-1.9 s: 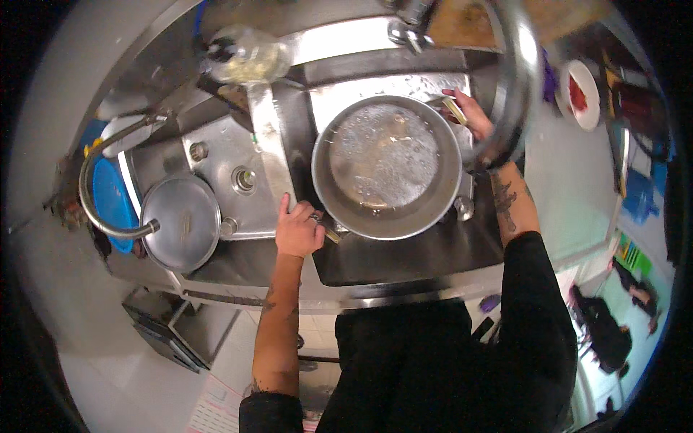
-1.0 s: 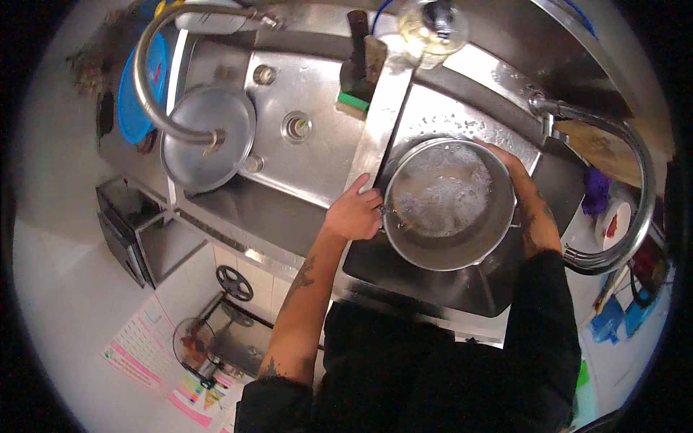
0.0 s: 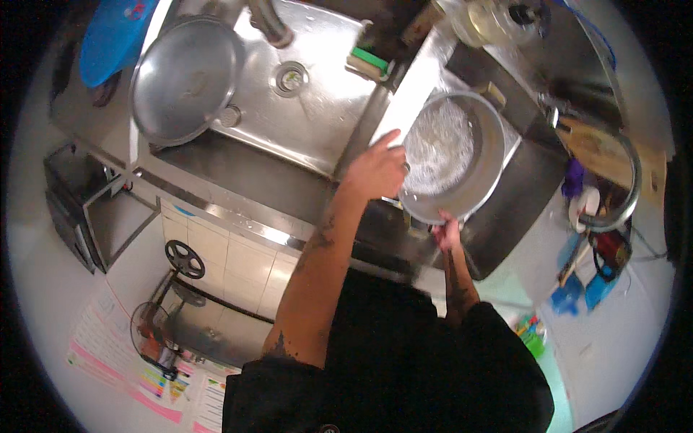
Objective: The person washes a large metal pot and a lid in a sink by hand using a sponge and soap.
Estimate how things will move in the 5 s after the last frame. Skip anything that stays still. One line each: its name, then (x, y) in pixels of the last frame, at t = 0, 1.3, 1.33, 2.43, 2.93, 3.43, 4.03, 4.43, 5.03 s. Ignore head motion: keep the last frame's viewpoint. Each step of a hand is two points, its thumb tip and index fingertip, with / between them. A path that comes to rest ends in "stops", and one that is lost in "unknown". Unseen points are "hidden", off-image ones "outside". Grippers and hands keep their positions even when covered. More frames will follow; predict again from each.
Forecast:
large metal pot: (449, 158) (492, 308) (491, 308) (425, 147) (428, 149) (457, 164) stops
pair of dark cleavers: (398, 27) (398, 27) (398, 27) (398, 27) (398, 27) (398, 27) (398, 27) (398, 27) (414, 19)
left hand: (398, 178)/(393, 177) (396, 174)/(392, 171) (396, 174)/(392, 171) (389, 170)/(388, 162) (389, 168)/(390, 160) (397, 180)/(395, 176) (411, 184)/(406, 181) (411, 187)/(413, 182) (405, 173)/(404, 166)
right hand: (443, 212)/(439, 210) (460, 369)/(460, 361) (459, 369)/(459, 362) (457, 206)/(458, 197) (472, 213)/(463, 211) (445, 155)/(440, 154) (384, 47)/(386, 44) (365, 11)/(382, 25) outside

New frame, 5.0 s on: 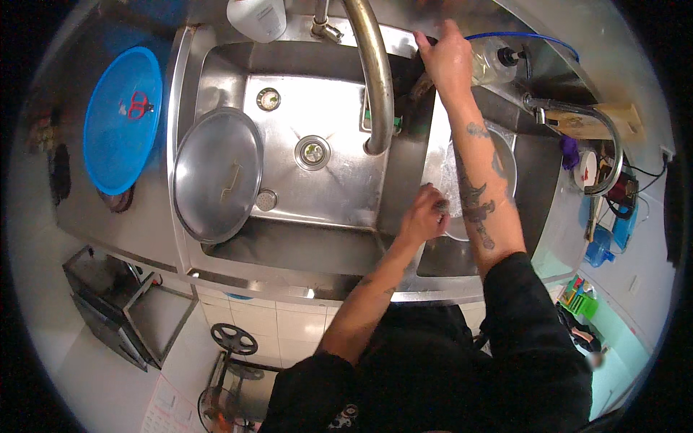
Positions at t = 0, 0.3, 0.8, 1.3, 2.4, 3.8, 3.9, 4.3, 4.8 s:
round metal pot lid: (218, 175) (218, 175) (218, 175) (218, 175) (218, 175) (237, 159) (265, 154) (300, 173) (221, 168)
pair of dark cleavers: (417, 78) (406, 89) (420, 115) (417, 123) (400, 98) stops
left hand: (445, 209)/(442, 203) (344, 112)/(340, 110) (370, 93)/(360, 96) (375, 107)/(375, 106) (353, 183)/(348, 171) (226, 194)/(220, 192) (273, 196)/(269, 190) (331, 209)/(330, 206) (193, 202)/(183, 202)
right hand: (420, 33)/(439, 35) (425, 65)/(431, 68) (434, 120)/(440, 118) (434, 139)/(438, 132) (425, 125)/(432, 123) (431, 223)/(430, 216) (443, 232)/(443, 225) (456, 238)/(456, 232) (459, 257)/(458, 257)

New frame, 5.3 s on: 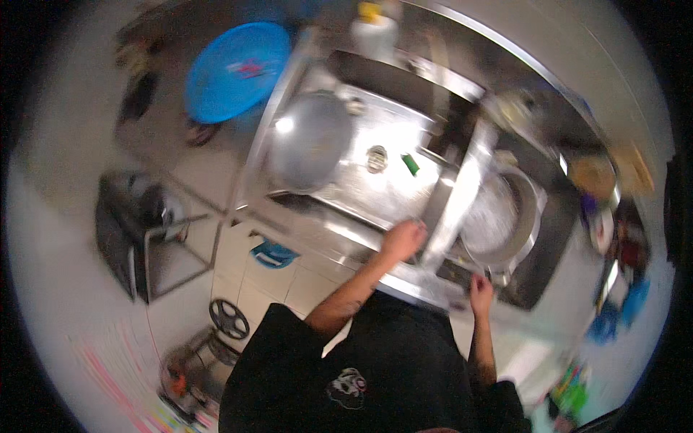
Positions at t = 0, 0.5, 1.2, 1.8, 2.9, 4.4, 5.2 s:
large metal pot: (497, 216) (497, 216) (497, 216) (497, 216) (482, 219) (502, 232) (506, 230)
steel wool scourer: hidden hidden hidden (496, 214) (436, 229) (491, 241) (465, 238)
left hand: (423, 233)/(417, 233) (462, 202)/(442, 192) (461, 197)/(441, 192) (462, 197)/(442, 196) (464, 197)/(446, 193) (461, 233)/(451, 233) (463, 227)/(454, 227)
right hand: (475, 277)/(475, 278) (473, 283)/(474, 285) (422, 242)/(425, 232) (488, 219)/(495, 211) (435, 233)/(435, 224) (490, 249)/(490, 232) (463, 249)/(461, 229)

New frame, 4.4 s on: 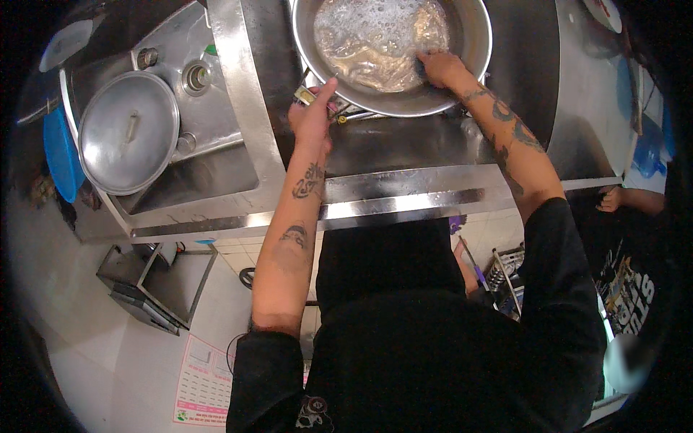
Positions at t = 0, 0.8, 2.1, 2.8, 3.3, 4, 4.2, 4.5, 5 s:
large metal pot: (392, 38) (395, 29) (401, 22) (416, 40) (419, 44) (414, 23) (401, 14) (408, 14) (415, 14)
steel wool scourer: (423, 64) (376, 80) (415, 82) (360, 95) (432, 86) (396, 56) (396, 56) (397, 58) (409, 53)
left hand: (333, 82)/(321, 91) (331, 71)/(311, 82) (328, 64)/(315, 67) (343, 65)/(328, 69) (349, 64)/(332, 69) (337, 61)/(325, 68) (329, 60)/(315, 64) (338, 72)/(320, 66) (320, 8)/(315, 9)
right hand: (434, 76)/(421, 52) (385, 95)/(367, 70) (412, 90)/(416, 83) (382, 109)/(379, 104) (436, 89)/(440, 83) unknown

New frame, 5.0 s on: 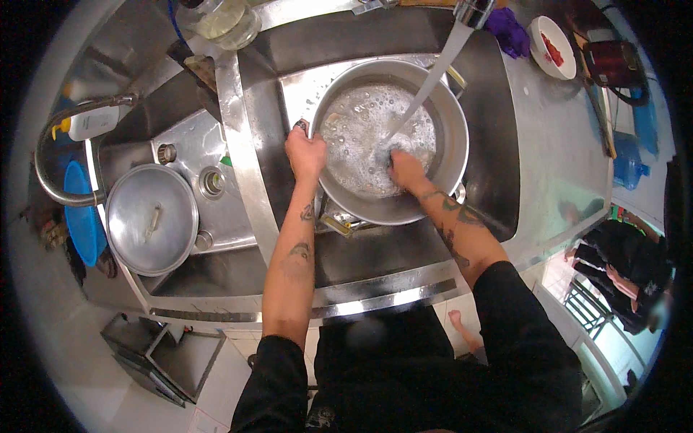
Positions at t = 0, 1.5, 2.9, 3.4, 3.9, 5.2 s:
large metal pot: (389, 142) (354, 141) (369, 137) (367, 136) (347, 137) (345, 158)
steel wool scourer: (392, 158) (383, 177) hidden hidden (340, 205) (391, 160)
left hand: (314, 132)/(311, 132) (300, 127)/(297, 127) (347, 121)/(350, 116) (347, 188)/(329, 175) (338, 218)/(293, 195) (307, 205)/(290, 190)
right hand: (394, 164)/(395, 157) (380, 179)/(383, 171) (341, 189)/(343, 185) (370, 188)/(380, 179) (350, 213)/(351, 204) (388, 181)/(390, 175)

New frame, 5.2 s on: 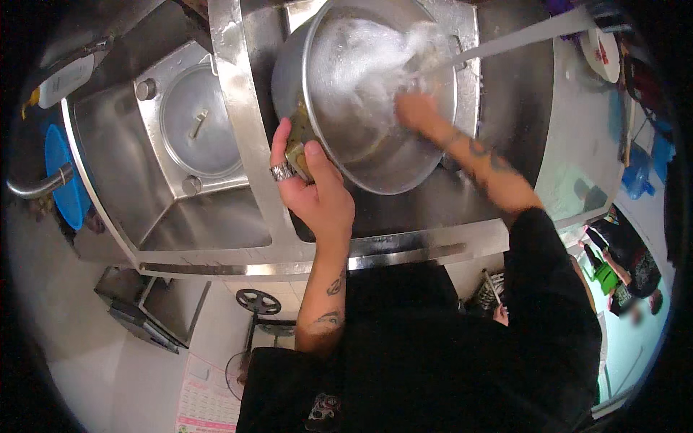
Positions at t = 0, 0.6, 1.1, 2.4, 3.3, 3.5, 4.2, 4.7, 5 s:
large metal pot: (365, 92) (354, 98) (364, 98) (364, 90) (379, 73) (376, 78) (394, 74) (384, 84) (387, 89)
steel wool scourer: (404, 97) (397, 71) (402, 113) (370, 164) (407, 103) (418, 52) (421, 57) (423, 61) (424, 63)
left hand: (313, 145)/(292, 124) (335, 141)/(324, 136) (323, 133)/(315, 127) (315, 92)/(290, 78) (339, 113)/(307, 74) (343, 107)/(309, 66) (377, 103)/(353, 56) (362, 117)/(324, 74) (356, 121)/(317, 83)
right hand: (396, 118)/(399, 112) (400, 84)/(397, 71) (390, 124)/(402, 116) (372, 171)/(364, 157) (408, 105)/(409, 100) (416, 75)/(409, 70) (375, 155)/(365, 137) (423, 115)/(423, 99) (427, 91)/(424, 75)

